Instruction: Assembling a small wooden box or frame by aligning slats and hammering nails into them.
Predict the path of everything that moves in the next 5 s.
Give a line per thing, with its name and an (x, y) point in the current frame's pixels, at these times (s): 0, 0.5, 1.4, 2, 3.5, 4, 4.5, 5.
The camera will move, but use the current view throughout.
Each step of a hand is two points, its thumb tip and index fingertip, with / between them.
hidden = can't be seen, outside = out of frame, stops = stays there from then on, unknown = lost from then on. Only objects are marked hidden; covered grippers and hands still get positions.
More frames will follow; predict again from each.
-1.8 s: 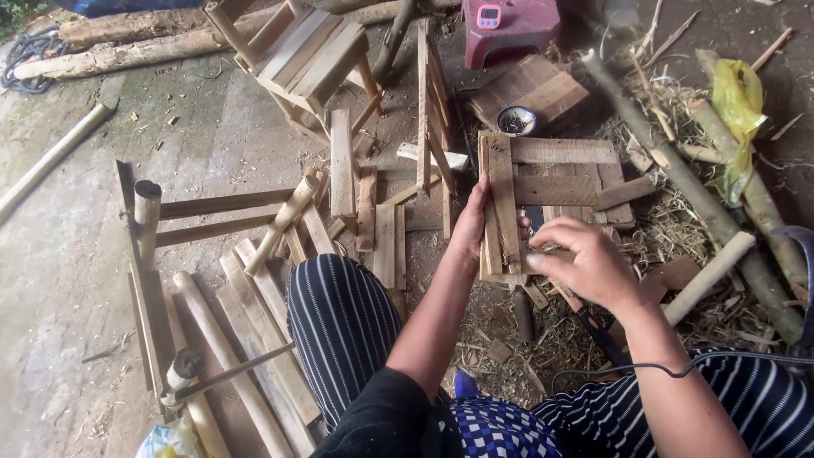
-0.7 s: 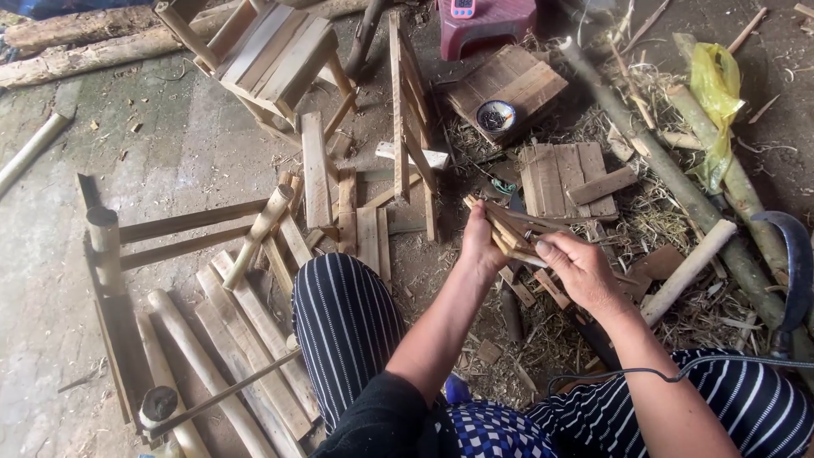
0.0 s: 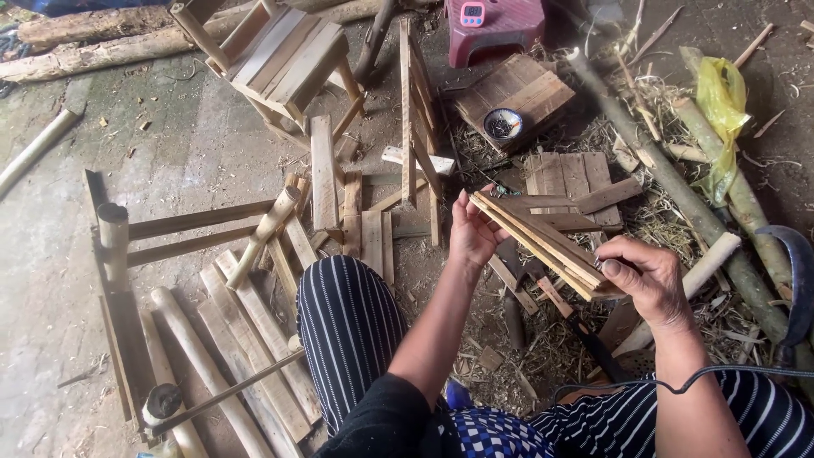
wooden slat frame: (544, 239) (546, 245) (572, 243) (564, 223) (475, 278) (450, 278) (461, 274) (460, 277)
claw hammer with black grip: (570, 318) (570, 318) (570, 318) (570, 318) (576, 303) (567, 305) (578, 277) (565, 287)
left hand: (459, 193)/(490, 187) (460, 193)/(495, 193) (494, 216)/(497, 195) (487, 213)/(479, 187) (449, 295)/(451, 295) (432, 296)/(433, 288) (442, 291)/(441, 285) (452, 300)/(436, 306)
right hand: (605, 270)/(596, 261) (612, 258)/(596, 269) (579, 290)/(595, 294) (636, 253)/(653, 239) (587, 319)/(602, 308) (569, 322)/(583, 318) (569, 284)/(573, 295) (558, 291)/(558, 308)

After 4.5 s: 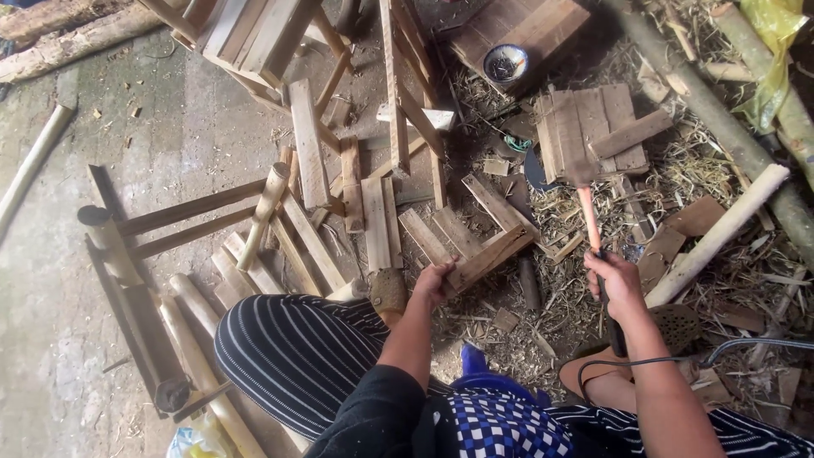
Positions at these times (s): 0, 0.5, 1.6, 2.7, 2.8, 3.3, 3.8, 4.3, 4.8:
wooden slat frame: (471, 244) (471, 246) (467, 249) (470, 255) (469, 249) (467, 252) (467, 248) (472, 253) (501, 250)
claw hammer with black grip: (595, 248) (575, 258) (555, 264) (550, 264) (556, 250) (544, 262) (552, 268) (620, 293) (616, 295)
left hand: (451, 264)/(450, 257) (463, 272)/(448, 278) (461, 270)/(434, 277) (467, 275)/(443, 282) (466, 274)/(441, 281) (467, 274)/(444, 282) (465, 274)/(446, 282) (467, 266)/(459, 278) (504, 257)/(505, 269)
right hand: (587, 254)/(592, 265) (574, 263)/(574, 280) (557, 272)/(561, 285) (552, 268)/(558, 283) (557, 257)/(557, 266) (547, 263)/(551, 280) (555, 271)/(561, 292) (610, 296)/(622, 299) (599, 248)/(606, 245)

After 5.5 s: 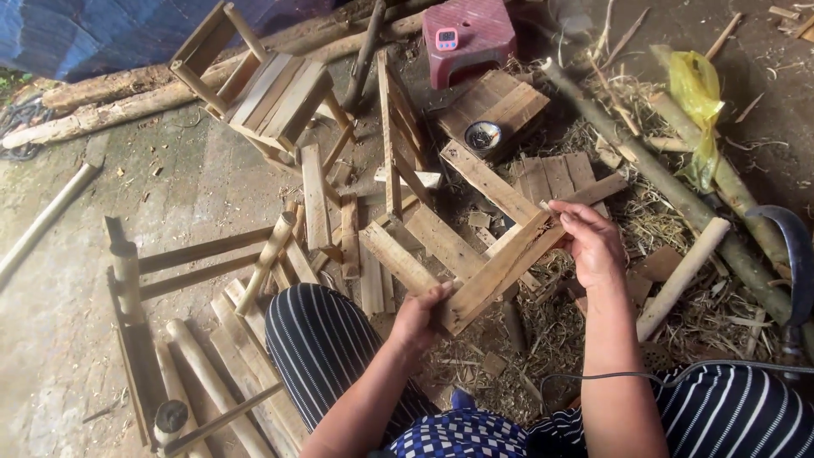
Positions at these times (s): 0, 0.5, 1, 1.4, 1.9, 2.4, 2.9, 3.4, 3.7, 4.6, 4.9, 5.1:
wooden slat frame: (468, 248) (440, 243) (435, 244) (441, 241) (461, 240) (460, 247) (465, 248) (474, 254) (477, 256) (489, 309) (476, 315) (463, 316)
left hand: (451, 285)/(447, 284) (429, 283)/(424, 279) (429, 286)/(425, 283) (427, 273)/(430, 275) (406, 258)/(436, 260) (409, 256)/(437, 263) (412, 253)/(441, 261) (418, 254)/(448, 267) (430, 258)/(453, 272) (472, 349)/(469, 309) (471, 347)/(466, 319) (460, 340)/(450, 318)
right hand: (566, 215)/(561, 201) (524, 232)/(524, 210) (520, 236)/(523, 221) (528, 236)/(531, 223) (553, 227)/(547, 207) (561, 227)/(555, 221) (584, 233)/(590, 219) (556, 237)/(554, 219) (558, 236)/(558, 220) (503, 253)/(500, 241) (522, 240)/(523, 234) (569, 274)/(578, 274)

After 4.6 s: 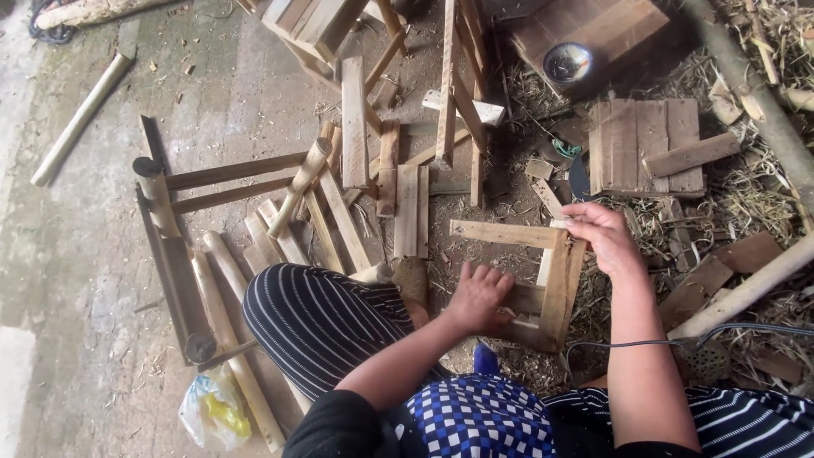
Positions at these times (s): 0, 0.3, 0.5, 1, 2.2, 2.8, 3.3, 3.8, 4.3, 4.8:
wooden slat frame: (534, 282) (515, 279) (500, 277) (498, 277) (496, 266) (491, 267) (492, 269) (492, 267) (492, 266) (494, 272)
claw hammer with black grip: hidden hidden (636, 280) (642, 313) (528, 237) (533, 217) (532, 225) (524, 233) (522, 249) (528, 252)
left hand: (507, 319)/(511, 277) (504, 312)/(504, 282) (493, 302)/(485, 277) (496, 288)/(485, 275) (493, 278)/(484, 275) (485, 274)/(483, 275) (485, 273)/(483, 275) (488, 274)/(483, 275) (487, 274)/(482, 276) (492, 279)/(483, 278)
right hand: (565, 223)/(563, 208) (590, 208)/(591, 200) (634, 249)/(644, 250) (637, 319)/(646, 310) (526, 235)/(522, 256) (531, 219)/(525, 239) (533, 221)/(526, 240) (523, 230)/(520, 250) (519, 249)/(520, 266) (525, 247)/(523, 264)

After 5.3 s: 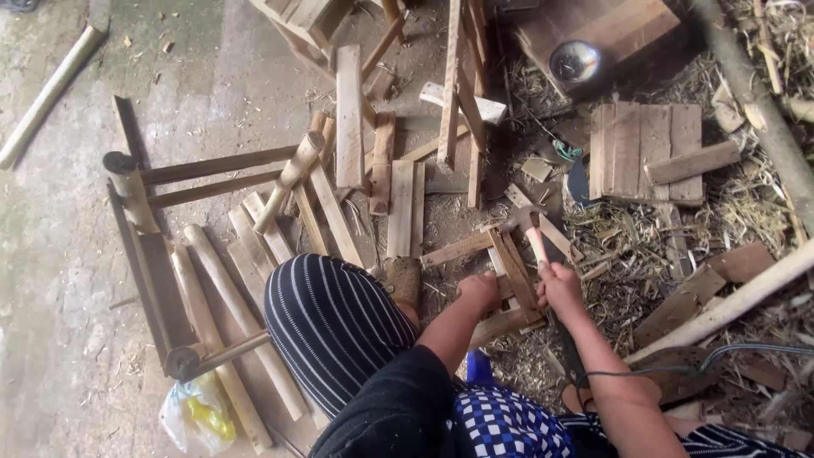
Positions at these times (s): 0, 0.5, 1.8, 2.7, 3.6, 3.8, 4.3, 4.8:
wooden slat frame: (500, 282) (501, 269) (614, 186) (621, 216) (624, 227) (597, 229) stops
claw hammer with black grip: (544, 265) (619, 293) (633, 350) stops
left hand: (496, 290)/(484, 284) (491, 277)/(488, 281) (605, 245)/(588, 199) (558, 153)/(570, 135) (569, 171)/(593, 176) (577, 180)/(597, 185) (602, 198)/(621, 185) (596, 185)/(607, 212)
right hand: (543, 262)/(539, 278) (613, 294)/(621, 298) (687, 219)/(681, 207) (694, 255)/(682, 248) (679, 228)/(730, 175) (626, 226)/(671, 169) (625, 218)/(652, 174) (624, 211)/(645, 175)

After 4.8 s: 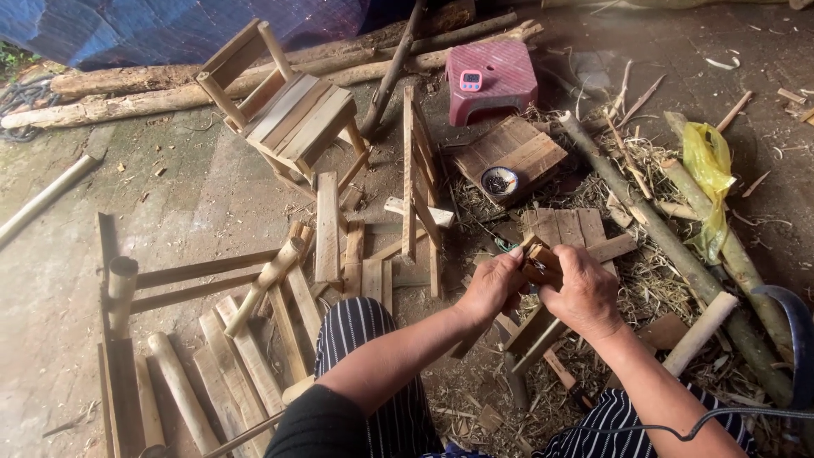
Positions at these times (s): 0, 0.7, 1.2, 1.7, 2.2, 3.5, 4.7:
wooden slat frame: (528, 293) (527, 297) (540, 269) (548, 275) (551, 271) (551, 281) (573, 290)
left hand: (518, 252)/(530, 275) (517, 251)/(527, 286) (468, 214)/(503, 237) (460, 214)/(496, 236) (479, 229)/(514, 250) (495, 243)/(518, 267) (528, 344)/(562, 298)
right hand: (546, 282)/(553, 252) (536, 282)/(546, 257) (639, 243)/(640, 235) (649, 247)/(638, 249) (654, 245)/(644, 247) (644, 241)/(630, 253) (629, 261)/(630, 230)

